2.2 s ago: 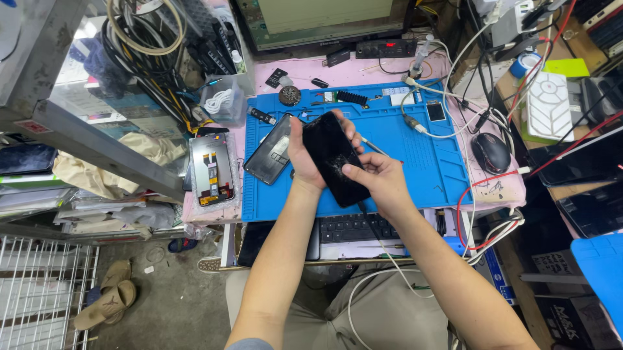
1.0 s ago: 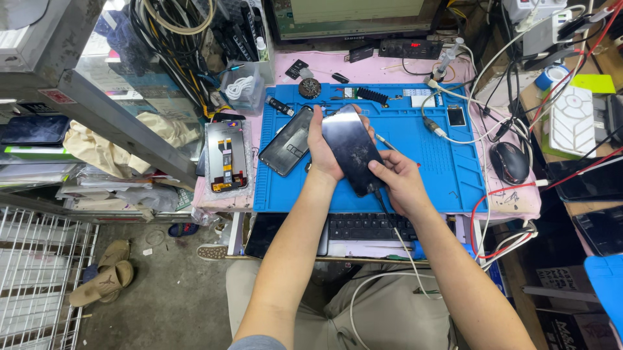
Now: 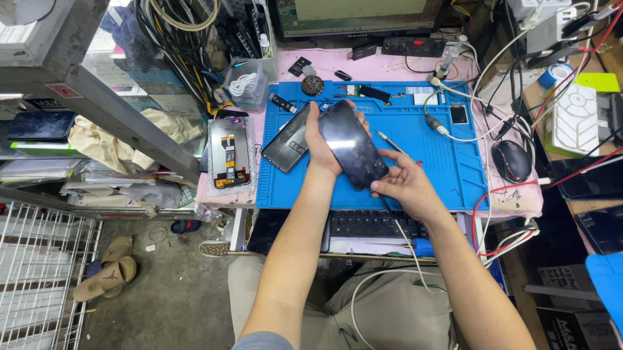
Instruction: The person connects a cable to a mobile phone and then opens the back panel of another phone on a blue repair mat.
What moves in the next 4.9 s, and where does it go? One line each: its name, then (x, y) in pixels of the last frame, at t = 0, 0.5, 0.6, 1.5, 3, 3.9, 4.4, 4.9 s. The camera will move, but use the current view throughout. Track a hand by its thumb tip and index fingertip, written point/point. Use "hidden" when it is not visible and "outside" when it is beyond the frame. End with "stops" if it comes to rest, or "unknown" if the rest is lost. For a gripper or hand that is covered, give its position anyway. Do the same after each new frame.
white USB cable with black plug: (406, 238) (404, 240) (405, 240) (408, 250) (415, 271) (389, 256) (403, 248) (405, 246)
left hand: (309, 102)/(350, 108) (305, 103)/(352, 105) (305, 103)/(352, 105) (310, 105)/(353, 112) (309, 102)/(348, 112) (300, 104)/(341, 108) (293, 106)/(336, 108) (291, 106)/(333, 108)
right hand: (375, 186)/(378, 152) (374, 186)/(374, 160) (375, 185)/(379, 157) (374, 194)/(381, 164) (494, 160)/(506, 141) (390, 211)/(389, 185) (381, 190)/(378, 184) (377, 186)/(376, 179)

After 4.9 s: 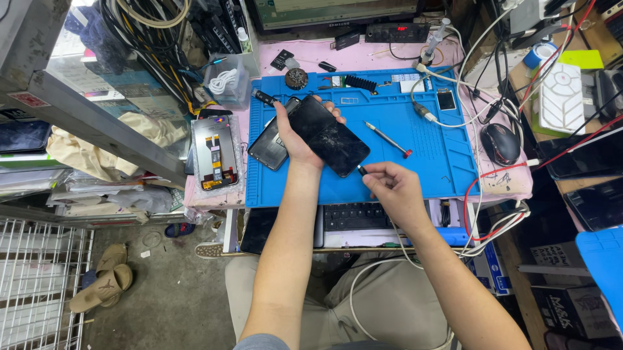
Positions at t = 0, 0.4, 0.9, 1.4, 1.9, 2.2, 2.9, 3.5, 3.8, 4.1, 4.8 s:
black phone with cracked screen: (328, 135) (329, 136) (328, 135) (328, 135) (331, 135) (337, 141) stops
left hand: (273, 102)/(316, 102) (273, 103)/(317, 101) (269, 103)/(315, 103) (269, 103)/(316, 101) (274, 99)/(322, 99) (284, 99)/(333, 105) (287, 98)/(335, 106) (286, 96)/(335, 105) (286, 96)/(335, 106) (288, 96)/(336, 104) (292, 96)/(336, 101)
right hand: (366, 178)/(365, 171) (367, 178)/(367, 168) (370, 170)/(363, 165) (367, 171)/(361, 172) (368, 173)/(363, 173) (371, 159)/(358, 162) (360, 149)/(357, 156) stops

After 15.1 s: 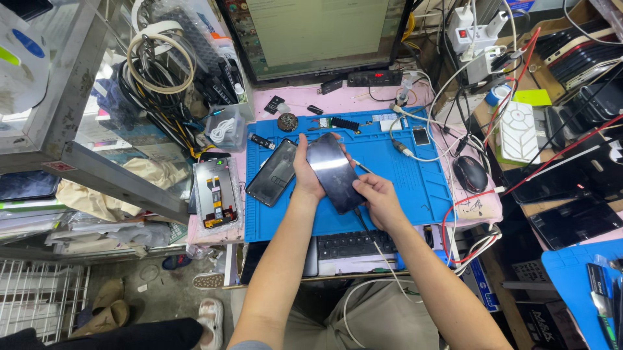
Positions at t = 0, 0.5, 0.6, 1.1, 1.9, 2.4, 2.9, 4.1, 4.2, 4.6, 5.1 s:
white USB cable with black plug: (386, 260) (388, 253) (388, 252) (391, 258) (419, 271) (420, 277) (420, 277) (420, 277) (420, 277) (420, 277) (417, 281)
left hand: (298, 134)/(337, 138) (287, 134)/(325, 134) (285, 134)/(324, 133) (283, 134)/(322, 133) (285, 133)/(328, 134) (291, 131)/(330, 134) (293, 130)/(333, 134) (296, 133)/(336, 140) stops
right hand: (356, 181)/(352, 183) (347, 195)/(350, 175) (347, 197)/(354, 170) (348, 202)/(359, 171) (404, 190)/(412, 170) (486, 95)/(512, 59) (488, 99)/(505, 48) (457, 175)/(461, 156) (456, 176)/(461, 157) (455, 175)/(460, 155) (481, 185)/(487, 180)

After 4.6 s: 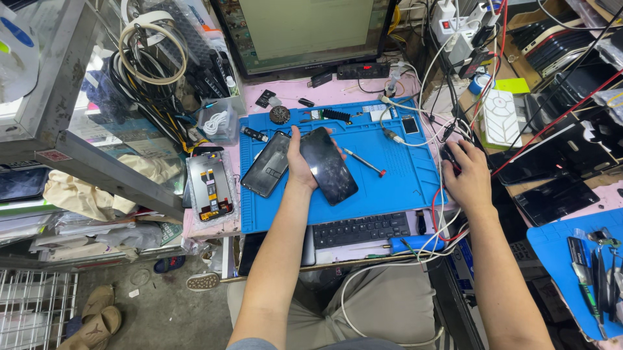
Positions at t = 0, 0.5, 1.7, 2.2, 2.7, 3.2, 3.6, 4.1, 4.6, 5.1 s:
white USB cable with black plug: (414, 263) (414, 266) (398, 270) (396, 267) (396, 267) (395, 263) stops
left hand: (290, 126)/(329, 132) (291, 128)/(330, 134) (270, 136)/(307, 129) (273, 132)/(311, 131) (274, 132)/(312, 132) (272, 134)/(308, 132) (271, 134)/(309, 132) (269, 135)/(306, 132) (274, 133)/(312, 133) (277, 132)/(315, 133)
right hand: (444, 162)/(448, 143) (470, 170)/(475, 165) (361, 204)/(362, 201) (352, 197)/(349, 199) (354, 199)/(351, 201) (351, 196)/(348, 199) (351, 195)/(348, 197) (352, 193)/(349, 196) (350, 197)/(348, 199) (352, 188)/(350, 195)

